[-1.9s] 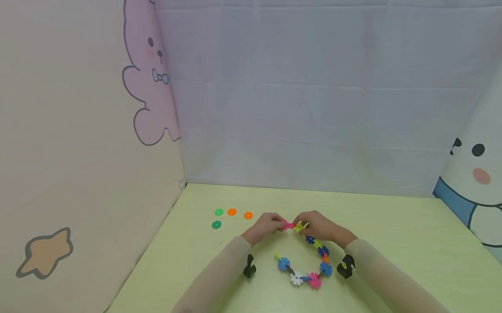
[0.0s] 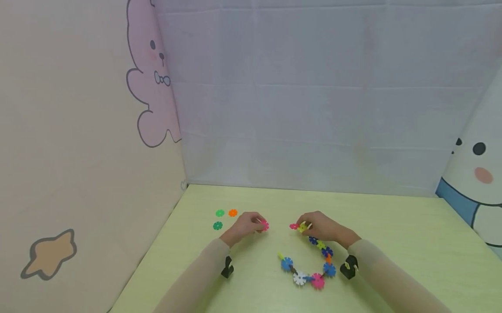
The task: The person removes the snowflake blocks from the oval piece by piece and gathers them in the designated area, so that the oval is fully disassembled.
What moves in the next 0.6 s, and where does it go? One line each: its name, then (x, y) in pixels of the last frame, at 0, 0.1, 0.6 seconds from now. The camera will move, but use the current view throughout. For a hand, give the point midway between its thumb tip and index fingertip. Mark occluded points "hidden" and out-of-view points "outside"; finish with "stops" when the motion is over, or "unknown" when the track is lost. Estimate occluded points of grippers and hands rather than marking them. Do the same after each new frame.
left hand: (265, 227) (263, 227) (254, 227)

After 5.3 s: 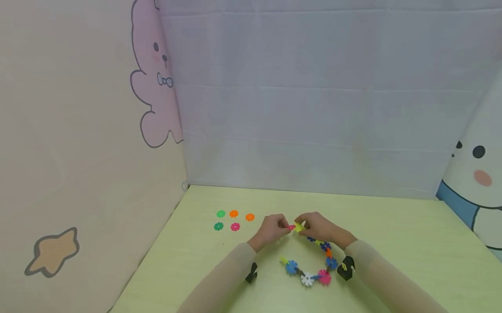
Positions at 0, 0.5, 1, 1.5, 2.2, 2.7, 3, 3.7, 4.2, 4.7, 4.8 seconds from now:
pink snowflake block: (291, 227) (291, 227) (289, 228) (276, 226) (258, 229) (250, 230) stops
left hand: (288, 230) (290, 230) (289, 230) (278, 229) (259, 229) (249, 232) (248, 231) (248, 227) (254, 224) (268, 227) (272, 228)

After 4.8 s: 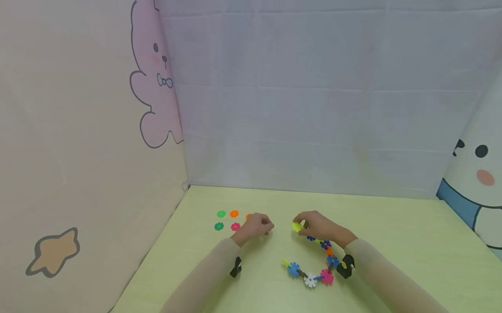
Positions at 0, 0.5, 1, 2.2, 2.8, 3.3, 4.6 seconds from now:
yellow snowflake block: (296, 227) (294, 227) (295, 228) (289, 229) (288, 230) (287, 231) (278, 229)
multicolored chain of snowflake blocks: (333, 262) (331, 260) (332, 261) (328, 252) (329, 249) stops
left hand: (272, 228) (285, 230) (290, 229) (285, 229) (289, 231) (289, 231) (280, 228)

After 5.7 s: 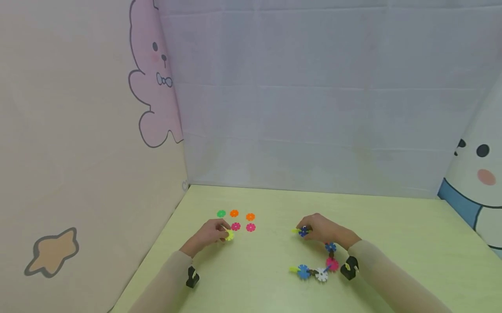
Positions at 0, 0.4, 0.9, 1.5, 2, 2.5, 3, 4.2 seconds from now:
yellow snowflake block: (230, 235) (219, 237) (215, 239) stops
left hand: (228, 232) (217, 235) (213, 237) (222, 225) (245, 224) (270, 229) (284, 233) (286, 235)

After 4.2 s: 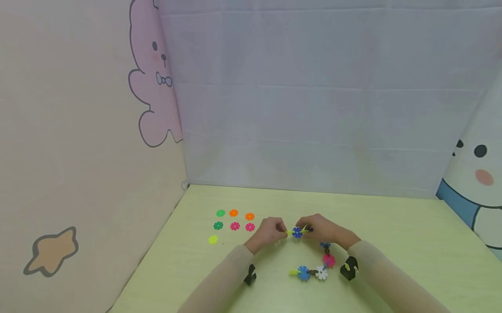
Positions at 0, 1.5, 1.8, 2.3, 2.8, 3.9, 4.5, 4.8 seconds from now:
yellow snowflake block: (289, 233) (291, 231) (292, 230) (286, 229) (271, 227) (241, 236) (234, 241) (233, 239)
left hand: (285, 235) (291, 233) (291, 232) (287, 231) (272, 230) (240, 237) (234, 243) (233, 241)

